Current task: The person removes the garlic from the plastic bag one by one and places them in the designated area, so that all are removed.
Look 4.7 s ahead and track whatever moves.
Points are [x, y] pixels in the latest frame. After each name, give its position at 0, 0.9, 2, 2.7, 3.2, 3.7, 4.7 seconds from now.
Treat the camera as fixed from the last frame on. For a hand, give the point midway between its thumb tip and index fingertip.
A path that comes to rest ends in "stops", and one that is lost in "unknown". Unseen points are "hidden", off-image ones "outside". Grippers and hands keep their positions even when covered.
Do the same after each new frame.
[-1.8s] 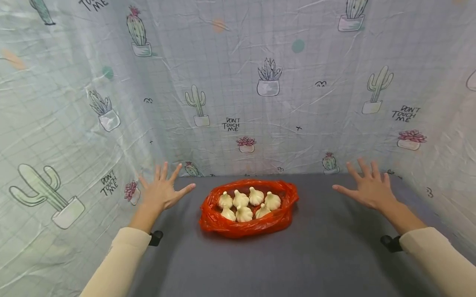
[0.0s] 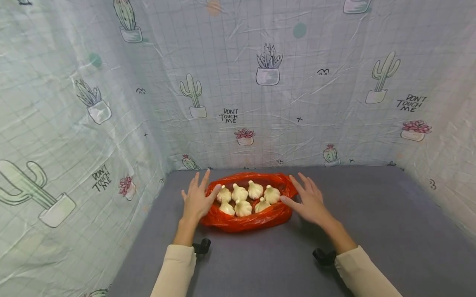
left hand: [212, 178] [207, 188] [210, 190] stops
right hand: [285, 187] [274, 178] [268, 189] [268, 196] stops

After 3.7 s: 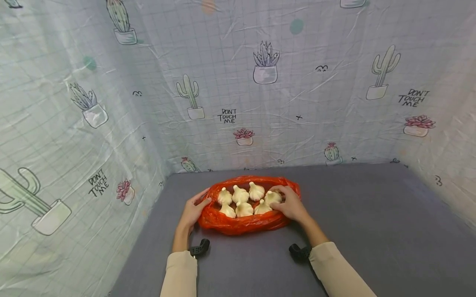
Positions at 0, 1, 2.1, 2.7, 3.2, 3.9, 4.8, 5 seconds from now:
white garlic bulb: [273, 198] [273, 198] [285, 185] [298, 180] [307, 181] [309, 187] stops
right hand: [269, 198] [269, 198] [283, 184] [297, 178] [307, 178] [309, 184] stops

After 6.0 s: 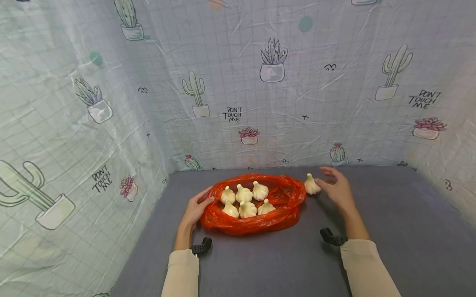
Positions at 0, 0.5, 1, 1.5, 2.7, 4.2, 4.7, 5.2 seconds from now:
white garlic bulb: [266, 208] [266, 208] [266, 208] [266, 208] [268, 208] [277, 195] [284, 189] [291, 187]
right hand: [317, 174] [294, 174] [267, 192] [263, 207] [265, 209] [275, 195] [283, 188] [290, 186]

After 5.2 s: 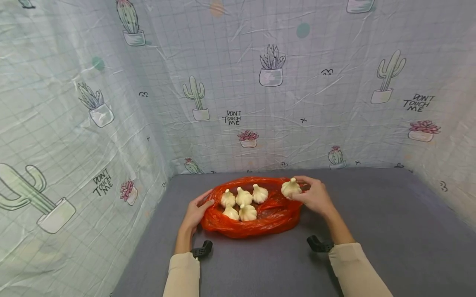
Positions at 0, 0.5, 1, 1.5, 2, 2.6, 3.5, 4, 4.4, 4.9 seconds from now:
white garlic bulb: [291, 189] [302, 185] [314, 183] [325, 182] [328, 186] [331, 188] stops
right hand: [290, 187] [301, 183] [313, 180] [323, 179] [327, 182] [330, 185] [327, 186] [330, 184] [333, 174] [310, 173]

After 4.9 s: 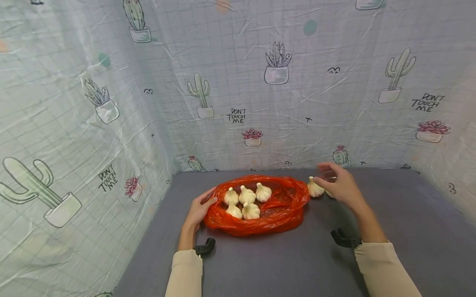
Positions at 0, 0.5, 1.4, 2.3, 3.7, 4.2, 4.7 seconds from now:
white garlic bulb: [263, 193] [263, 193] [263, 193] [263, 193] [275, 192] [284, 196] [289, 195]
right hand: [314, 172] [280, 190] [263, 196] [259, 192] [270, 192] [279, 195] [286, 194]

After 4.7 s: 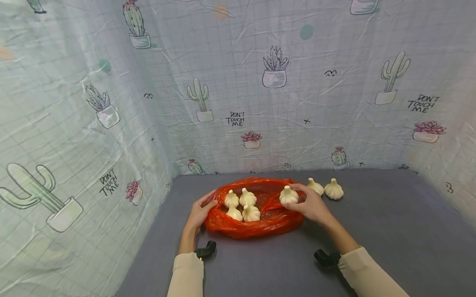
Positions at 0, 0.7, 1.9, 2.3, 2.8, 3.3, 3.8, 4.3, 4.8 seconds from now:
white garlic bulb: [289, 196] [297, 190] [327, 177] [340, 175] [350, 178] [354, 184] [355, 190] stops
right hand: [285, 196] [294, 189] [325, 174] [339, 172] [347, 174] [353, 181] [354, 186] stops

